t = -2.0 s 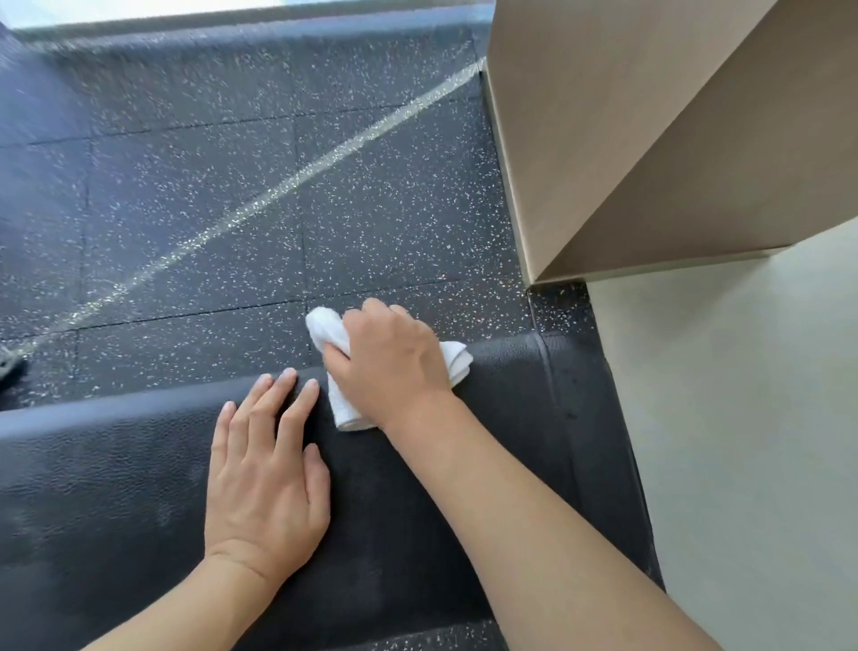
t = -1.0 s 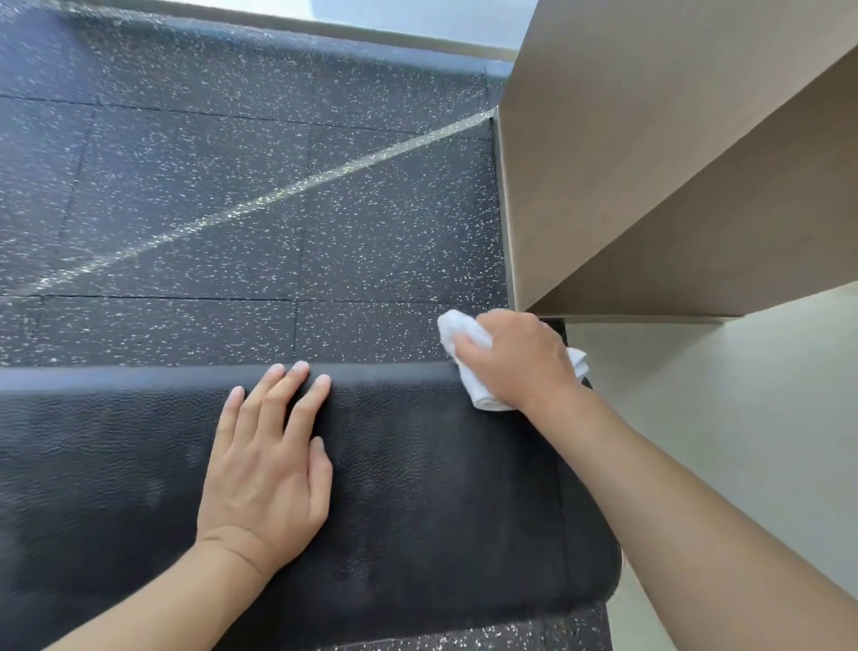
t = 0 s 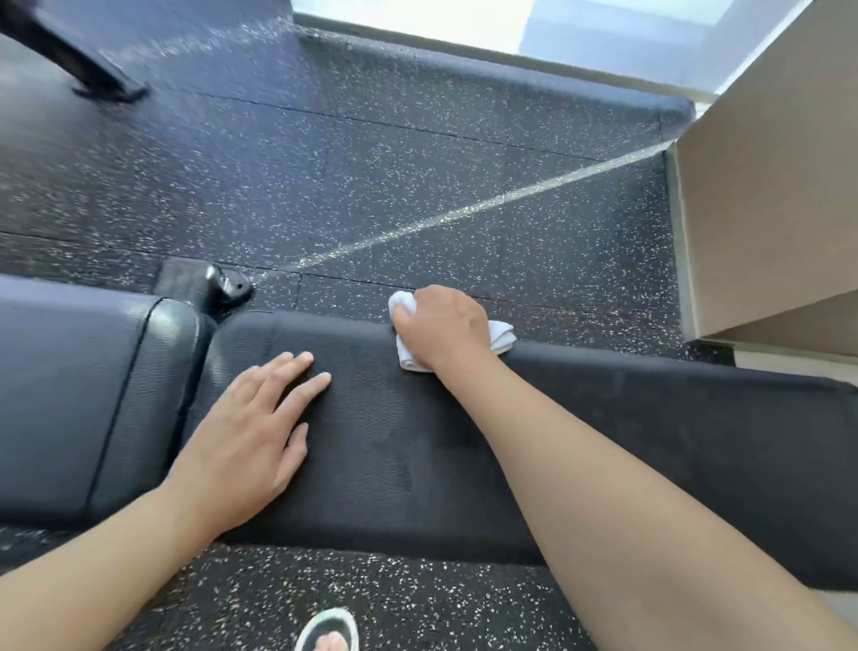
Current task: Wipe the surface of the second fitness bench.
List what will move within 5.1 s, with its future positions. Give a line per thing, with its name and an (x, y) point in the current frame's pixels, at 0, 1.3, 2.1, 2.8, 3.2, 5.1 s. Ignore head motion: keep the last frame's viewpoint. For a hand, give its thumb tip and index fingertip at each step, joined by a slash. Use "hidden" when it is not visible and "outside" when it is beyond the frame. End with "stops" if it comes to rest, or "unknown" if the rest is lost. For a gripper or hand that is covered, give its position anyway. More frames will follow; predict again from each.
small white towel: (429, 337) (642, 361) outside outside outside hidden
left hand: (305, 428)/(319, 382) (627, 417)/(604, 369) (764, 367)/(720, 373) (760, 363)/(713, 366) (763, 364)/(714, 365) unknown
right hand: (404, 300)/(419, 323) (644, 328)/(638, 338) outside outside outside unknown

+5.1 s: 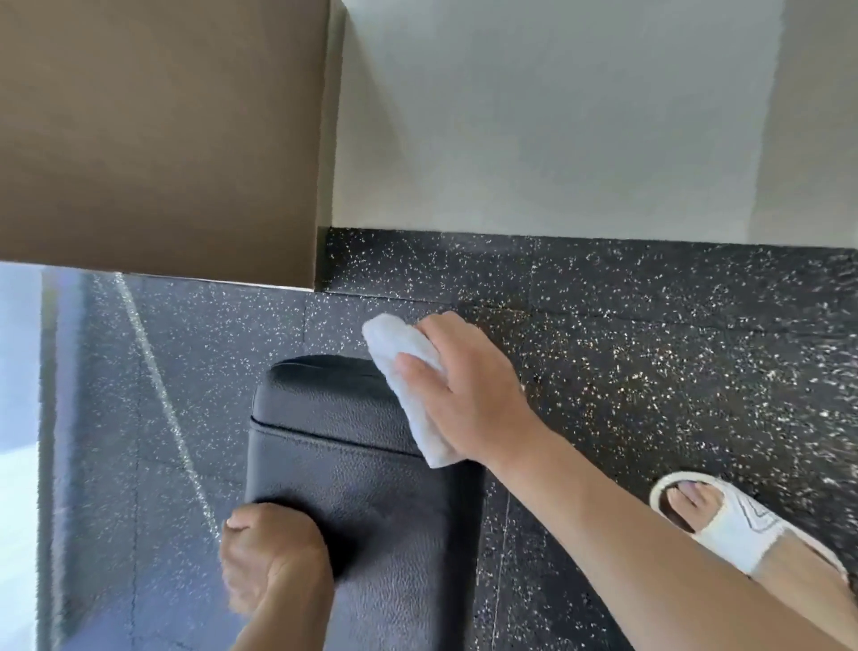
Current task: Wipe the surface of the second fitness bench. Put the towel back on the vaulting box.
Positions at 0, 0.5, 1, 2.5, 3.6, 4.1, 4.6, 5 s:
small white towel: hidden hidden hidden (356, 498) outside hidden hidden hidden

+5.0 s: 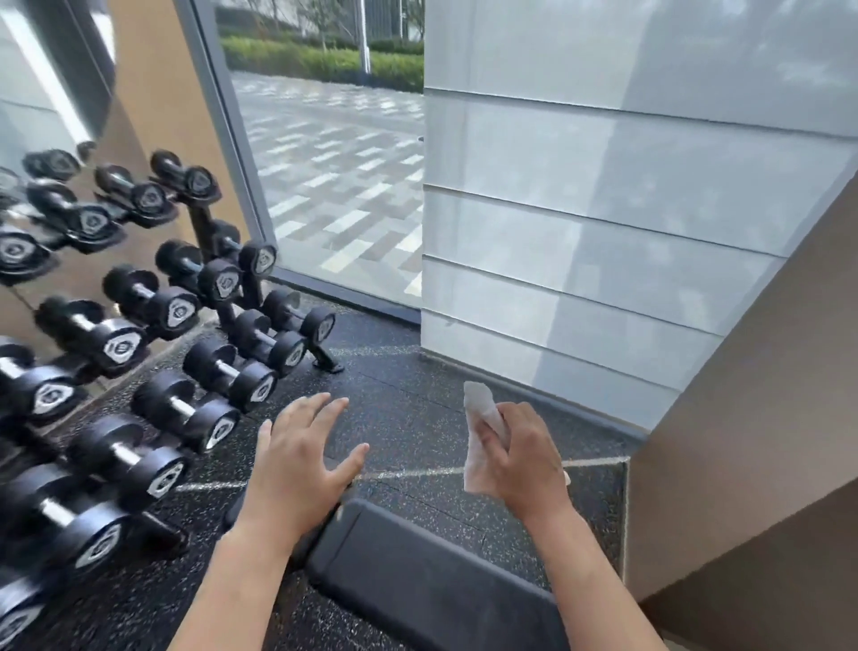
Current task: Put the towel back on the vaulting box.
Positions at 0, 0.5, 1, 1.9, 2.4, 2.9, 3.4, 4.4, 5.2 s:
small white towel: (483, 435) (321, 473) outside outside hidden hidden hidden hidden hidden
left hand: (363, 443)/(344, 402) (147, 560)/(116, 512) outside unknown
right hand: (481, 421)/(489, 428) (320, 452)/(333, 452) outside outside outside unknown

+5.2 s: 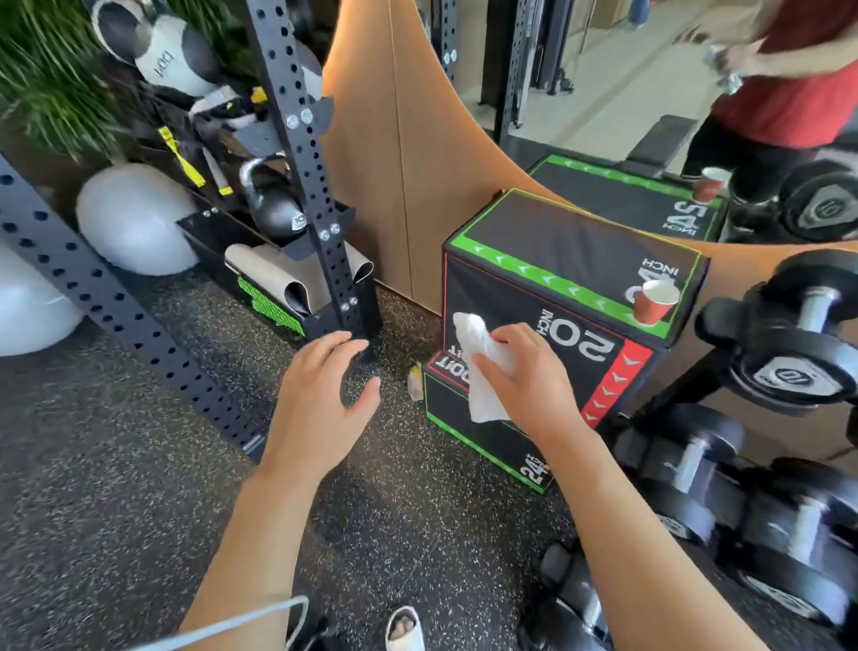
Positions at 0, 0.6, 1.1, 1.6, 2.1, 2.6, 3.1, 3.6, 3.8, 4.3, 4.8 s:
small white towel: (484, 365) (471, 270) (533, 199) (537, 211) (529, 225) (567, 226) (565, 225) (567, 225) (585, 231) (595, 233) (591, 218)
left hand: (373, 377)/(363, 341) (391, 288)/(387, 263) (468, 217)/(466, 199) (492, 211)/(490, 203) (509, 203)/(514, 203) (536, 217)/(541, 217) (535, 243)/(551, 236) (536, 250)/(548, 240) (553, 252)/(566, 243) (564, 257)/(572, 250) (566, 251)/(578, 229)
right hand: (480, 354)/(492, 343) (479, 273)/(487, 271) (526, 215)/(532, 218) (531, 230)/(537, 234) (531, 238)/(535, 243) (593, 244)/(591, 246) (563, 247)/(567, 244) (575, 239)/(577, 241) (604, 256)/(605, 252) (574, 260)/(588, 258) (586, 237)/(588, 245)

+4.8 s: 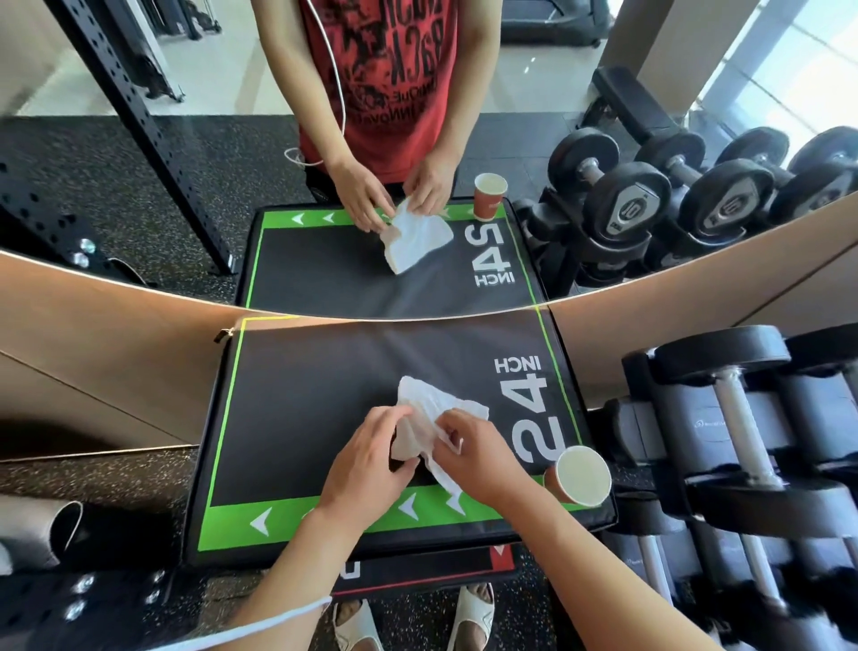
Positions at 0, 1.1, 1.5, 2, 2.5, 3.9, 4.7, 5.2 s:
small white towel: (434, 423) (400, 473) (401, 480) (405, 483) (404, 490) (380, 447) (322, 430) (254, 376)
left hand: (415, 460)/(410, 414) (376, 526)/(380, 497) (374, 515)/(388, 507) (391, 522)/(383, 533) (400, 531)/(384, 458) (359, 507)/(361, 500) (313, 468)/(318, 428) (241, 407)/(256, 377)
right hand: (439, 442)/(449, 449) (416, 519)/(402, 507) (464, 504)/(441, 496) (460, 514)/(442, 507) (429, 492)/(418, 441) (421, 494)/(409, 492) (354, 462)/(343, 427) (280, 408)/(277, 376)

